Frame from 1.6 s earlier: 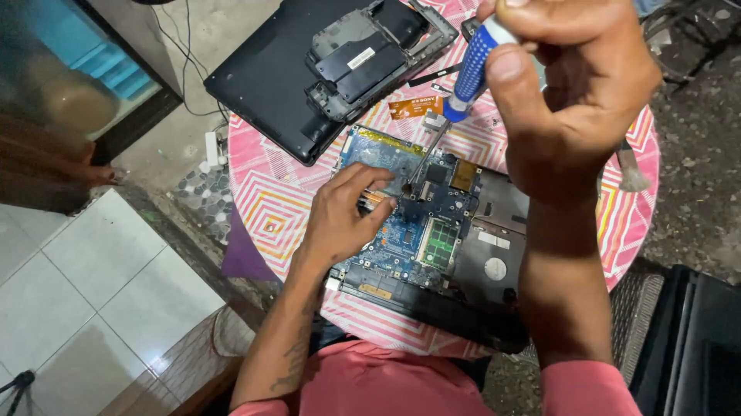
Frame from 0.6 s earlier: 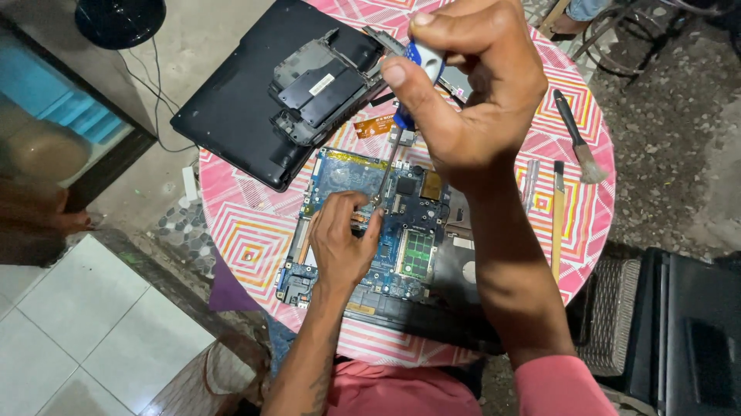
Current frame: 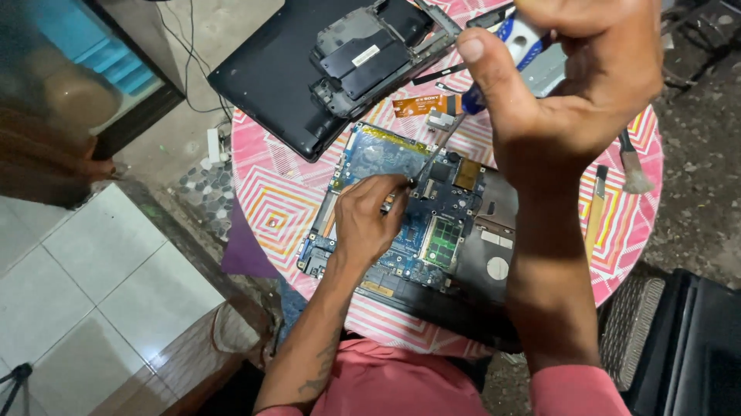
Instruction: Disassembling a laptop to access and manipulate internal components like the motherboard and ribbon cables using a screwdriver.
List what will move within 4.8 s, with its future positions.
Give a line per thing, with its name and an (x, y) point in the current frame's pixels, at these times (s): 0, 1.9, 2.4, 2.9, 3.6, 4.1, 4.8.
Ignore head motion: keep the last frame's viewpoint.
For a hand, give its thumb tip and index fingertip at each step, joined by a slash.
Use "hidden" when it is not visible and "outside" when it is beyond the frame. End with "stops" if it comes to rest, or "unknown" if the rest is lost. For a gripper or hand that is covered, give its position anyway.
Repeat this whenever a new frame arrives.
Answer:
long screwdriver with blue and white handle: (474, 101) (505, 108) (504, 86) (576, 125) (690, 149) (683, 157) (683, 153)
left hand: (406, 189)/(405, 184) (349, 212)/(354, 209) (346, 217)/(348, 219) (347, 214)/(356, 210) (406, 195)/(405, 197) stops
right hand: (474, 25)/(529, 31) (585, 74)/(572, 102) (435, 136)/(434, 146) (491, 146)/(492, 158) (570, 147)/(549, 152) (567, 150)/(543, 159) (571, 146)/(548, 154)

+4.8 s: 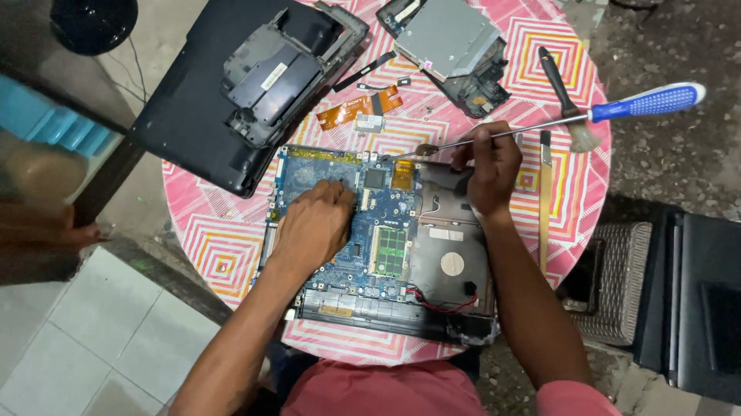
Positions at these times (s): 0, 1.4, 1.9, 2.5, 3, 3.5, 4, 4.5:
long screwdriver with blue and white handle: (595, 113) (603, 153) (597, 154) (587, 150) (588, 145) (583, 142) (612, 138) (607, 136)
left hand: (345, 213)/(342, 212) (382, 119)/(388, 120) (376, 125)/(378, 126) (373, 130)/(377, 132) (375, 130)/(382, 134) (373, 130)/(378, 134) (385, 143)/(389, 136) (386, 140)/(393, 136)
right hand: (484, 129)/(468, 140) (519, 117)/(500, 117) (511, 119)/(492, 125) (502, 121)/(482, 130) (497, 128)/(476, 136) (487, 131)/(468, 143) (505, 128)/(483, 136) (501, 130)/(479, 138)

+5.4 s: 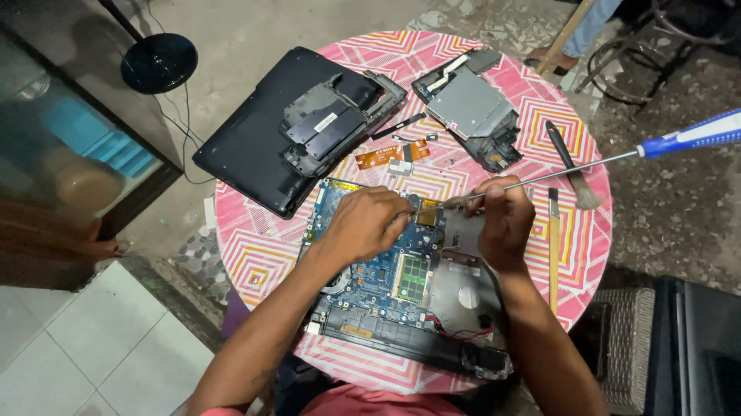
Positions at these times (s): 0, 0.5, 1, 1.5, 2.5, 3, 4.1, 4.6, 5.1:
long screwdriver with blue and white handle: (646, 149) (560, 153) (518, 133) (508, 147) (482, 163) (456, 158) (388, 172) (376, 151) (382, 149)
left hand: (406, 217)/(404, 219) (369, 265)/(379, 265) (364, 272)/(367, 257) (345, 272)/(344, 253) (360, 259)/(361, 245) (361, 261)/(361, 247) (402, 163)/(376, 142) (379, 161)/(370, 136) (366, 153)/(372, 125)
right hand: (500, 186)/(477, 195) (426, 229)/(410, 231) (402, 225)/(394, 226) (402, 214)/(398, 214) (394, 213)/(389, 215) (378, 217)/(373, 219) (393, 231)/(388, 229) (373, 224)/(371, 223) (373, 224)/(373, 226)

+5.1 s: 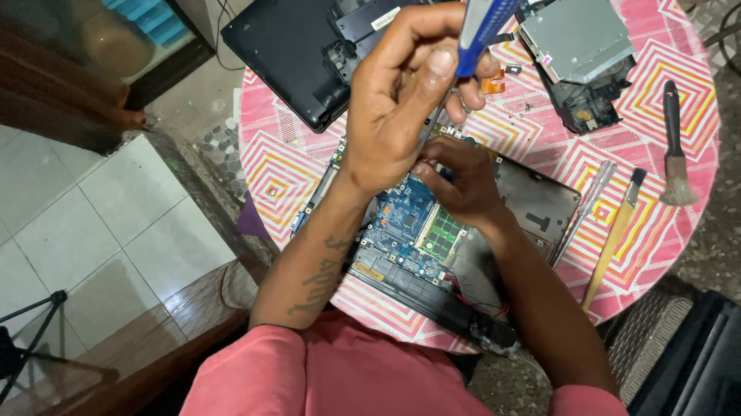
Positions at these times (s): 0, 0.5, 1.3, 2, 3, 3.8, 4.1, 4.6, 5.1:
long screwdriver with blue and white handle: (465, 67) (457, 61) (469, 74) (447, 77) (458, 65) (552, 21) (579, 10) (580, 54) outside
left hand: (455, 64)/(471, 22) (445, 59)/outside (466, 83)/(460, 27) (466, 87)/(456, 17) (441, 115)/(436, 23) (396, 193)/(394, 177) (399, 186)/(395, 184) (385, 195)/(381, 196) (433, 147)/(427, 145)
right hand: (419, 163)/(417, 165) (417, 164)/(420, 168) (412, 168)/(423, 166) (416, 167)/(417, 163) (415, 172)/(426, 172) (420, 154)/(416, 144) (422, 156)/(421, 150) (427, 161)/(421, 160) (571, 94)/(559, 101)

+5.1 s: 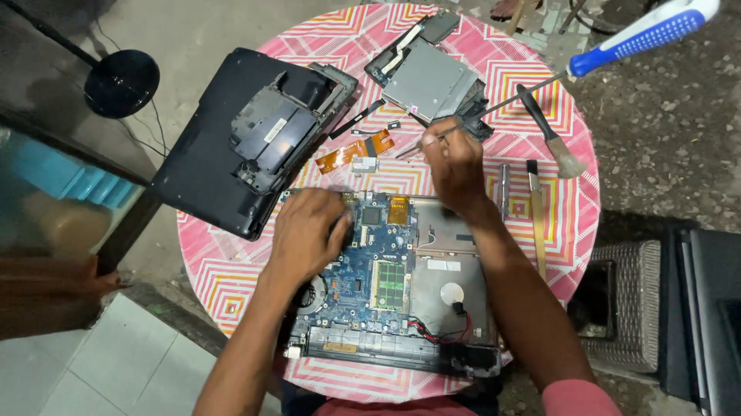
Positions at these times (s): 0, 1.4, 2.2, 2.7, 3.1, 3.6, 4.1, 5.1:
long screwdriver with blue and white handle: (577, 67) (537, 73) (570, 67) (589, 112) (583, 121) (581, 125) (592, 108) (562, 104)
left hand: (348, 218)/(344, 218) (390, 167)/(392, 162) (394, 167)/(397, 166) (379, 146)/(383, 147) (379, 147)/(383, 150) (380, 145)/(381, 152) (388, 155)/(387, 158) (389, 167)/(392, 157)
right hand: (430, 137)/(426, 144) (437, 137)/(436, 144) (434, 134)/(426, 149) (433, 134)/(424, 140) (429, 137)/(423, 140) (428, 137)/(421, 140) (454, 124)/(448, 136) (445, 130)/(442, 141)

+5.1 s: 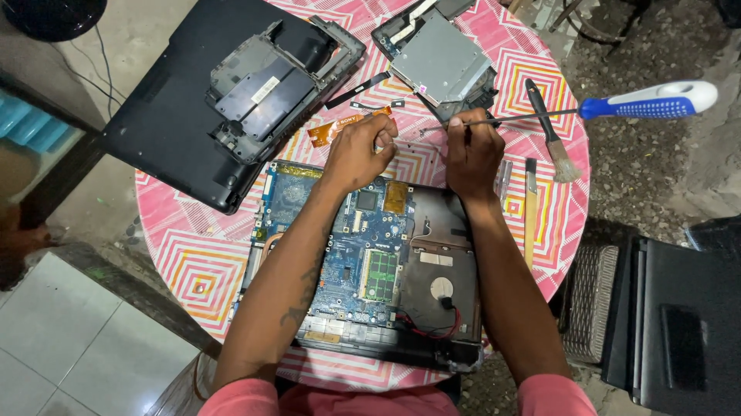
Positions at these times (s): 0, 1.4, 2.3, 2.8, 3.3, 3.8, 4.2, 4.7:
long screwdriver with blue and white handle: (587, 110) (618, 126) (614, 102) (612, 102) (611, 94) (610, 95) (608, 96) (607, 84)
left hand: (390, 149)/(394, 138) (389, 147)/(396, 136) (390, 145)/(392, 145) (390, 147)/(393, 145) (390, 147)/(391, 147) (390, 146)/(391, 148) (389, 146)/(395, 144) (384, 106)/(394, 99)
right hand: (459, 117)/(453, 129) (465, 116)/(457, 130) (450, 118)/(439, 130) stops

